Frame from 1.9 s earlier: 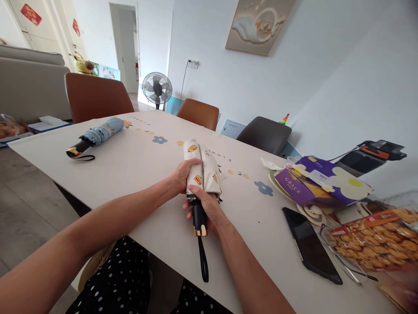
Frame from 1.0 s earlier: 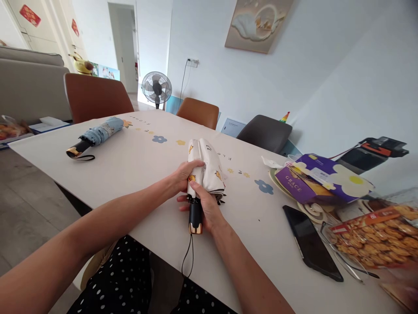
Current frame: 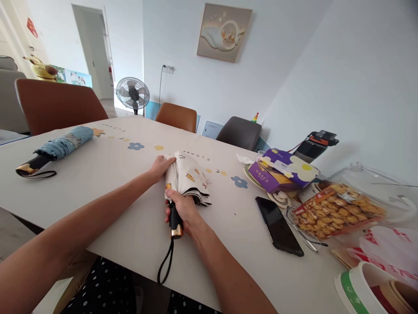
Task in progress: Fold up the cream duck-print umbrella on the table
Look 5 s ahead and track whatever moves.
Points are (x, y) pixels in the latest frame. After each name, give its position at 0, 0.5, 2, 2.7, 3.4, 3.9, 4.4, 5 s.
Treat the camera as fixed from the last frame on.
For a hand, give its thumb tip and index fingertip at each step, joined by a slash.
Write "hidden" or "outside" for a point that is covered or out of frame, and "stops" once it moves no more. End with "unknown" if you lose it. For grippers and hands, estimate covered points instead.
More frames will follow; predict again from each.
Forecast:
cream duck-print umbrella: (181, 185) (193, 186) (188, 179) (190, 176) (182, 182) (187, 176) (194, 170) (192, 176)
left hand: (174, 160)/(169, 156) (211, 179)/(219, 178) (153, 163)/(152, 160) (151, 164)/(158, 163) (181, 157)/(177, 156) (177, 158)/(184, 168) (184, 172)/(180, 169) (191, 161)/(190, 162)
right hand: (168, 188)/(168, 195) (176, 186)/(175, 193) (193, 174)/(181, 185) (181, 182)/(183, 191) (168, 196)/(172, 202) (178, 183)/(179, 192) (188, 177)/(188, 187) (176, 187)/(177, 194)

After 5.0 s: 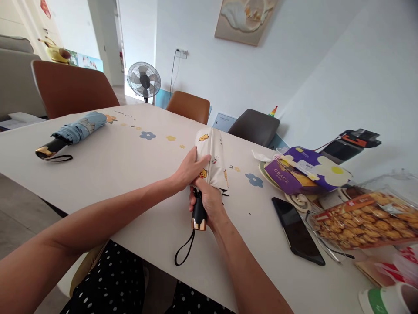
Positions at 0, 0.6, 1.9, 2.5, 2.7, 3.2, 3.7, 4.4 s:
cream duck-print umbrella: (209, 171) (200, 171) (180, 179) (200, 178) (199, 174) (201, 176) (200, 182) (201, 172)
left hand: (209, 155)/(206, 156) (204, 154)/(202, 158) (164, 138)/(161, 137) (204, 161)/(204, 164) (201, 157)/(203, 161) (198, 159)/(193, 157) (221, 177)/(233, 182) (173, 147)/(180, 143)
right hand: (191, 181)/(192, 189) (187, 180)/(184, 185) (170, 192)/(172, 194) (182, 185)/(186, 186) (186, 178)/(186, 178) (187, 181)/(188, 184) stops

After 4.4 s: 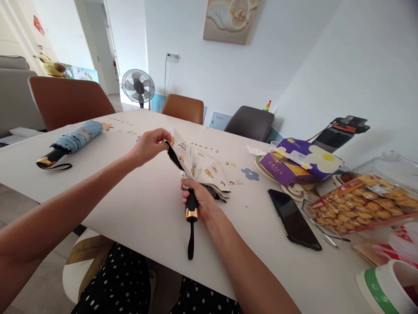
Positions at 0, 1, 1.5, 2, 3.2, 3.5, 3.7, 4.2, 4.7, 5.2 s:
cream duck-print umbrella: (195, 169) (196, 170) (194, 171) (190, 171) (190, 169) (189, 170) (184, 173) (180, 174) (179, 175) (178, 177)
left hand: (166, 147)/(172, 143) (171, 162)/(177, 162) (194, 148)/(191, 147) (178, 141)/(178, 147) (193, 153)/(191, 155) (188, 145)/(190, 150) (180, 140)/(185, 144) (172, 135)/(177, 140) stops
right hand: (181, 180)/(184, 181) (190, 178)/(194, 180) (183, 181)/(187, 185) (182, 179)/(186, 185) (179, 177)/(180, 178) (176, 180)/(179, 187) (170, 185)/(173, 190) (169, 185)/(167, 188) (166, 190)/(171, 193) (166, 192)/(164, 193)

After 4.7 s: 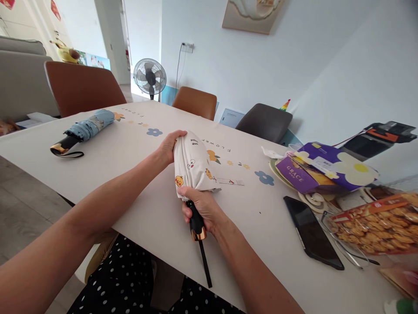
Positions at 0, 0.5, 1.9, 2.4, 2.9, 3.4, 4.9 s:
cream duck-print umbrella: (192, 174) (191, 175) (201, 181) (203, 183) (205, 182) (207, 173) (204, 168)
left hand: (188, 133)/(189, 137) (189, 133)/(190, 138) (224, 187)/(232, 180) (228, 174)/(224, 178) (227, 167)/(230, 169) (193, 131)/(197, 130) (181, 139)/(183, 149)
right hand: (179, 189)/(183, 192) (179, 191)/(176, 191) (190, 186)/(192, 192) (189, 187)/(190, 192) (188, 187)/(190, 192) (190, 182)/(190, 185) (196, 175)/(198, 186)

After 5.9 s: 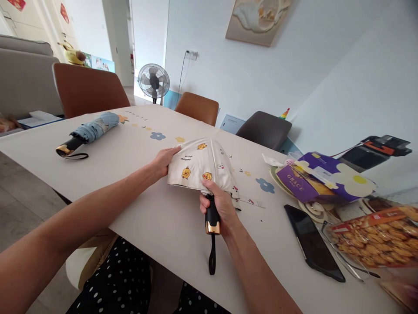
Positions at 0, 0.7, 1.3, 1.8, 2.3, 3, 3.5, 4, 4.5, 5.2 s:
cream duck-print umbrella: (206, 174) (198, 177) (218, 171) (207, 173) (202, 178) (195, 179) (195, 181) (190, 184) stops
left hand: (183, 147)/(181, 151) (189, 161)/(187, 164) (200, 171)/(197, 171) (192, 166)/(192, 163) (204, 156)/(204, 160) (197, 159)/(194, 157) (193, 149)/(197, 151) (184, 142)/(186, 145) stops
right hand: (204, 178)/(205, 189) (193, 189)/(197, 203) (212, 175)/(211, 187) (199, 181)/(200, 194) (189, 189)/(191, 198) (183, 191)/(186, 196) (184, 194)/(188, 203) (181, 199)/(187, 211) (178, 199)/(183, 212) (179, 197)/(183, 207)

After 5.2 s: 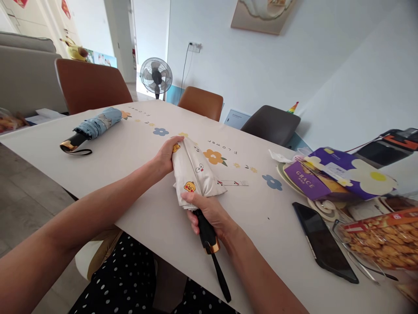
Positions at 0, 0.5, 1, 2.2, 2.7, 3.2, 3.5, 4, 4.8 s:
cream duck-print umbrella: (194, 181) (192, 181) (194, 180) (204, 176) (204, 176) (204, 176) (201, 176) stops
left hand: (186, 137)/(188, 141) (183, 135)/(187, 139) (187, 135)/(191, 142) (207, 158)/(209, 159) (206, 158)/(208, 159) (203, 151)/(208, 156) (202, 153)/(205, 156) (202, 145)/(210, 155) (202, 146)/(208, 153)
right hand: (184, 194)/(188, 204) (183, 191)/(178, 203) (187, 188)/(188, 200) (191, 184)/(194, 195) (191, 183)/(196, 194) (192, 181)/(194, 198) (191, 183)/(190, 194) (194, 184)/(198, 201) (191, 190)/(196, 199)

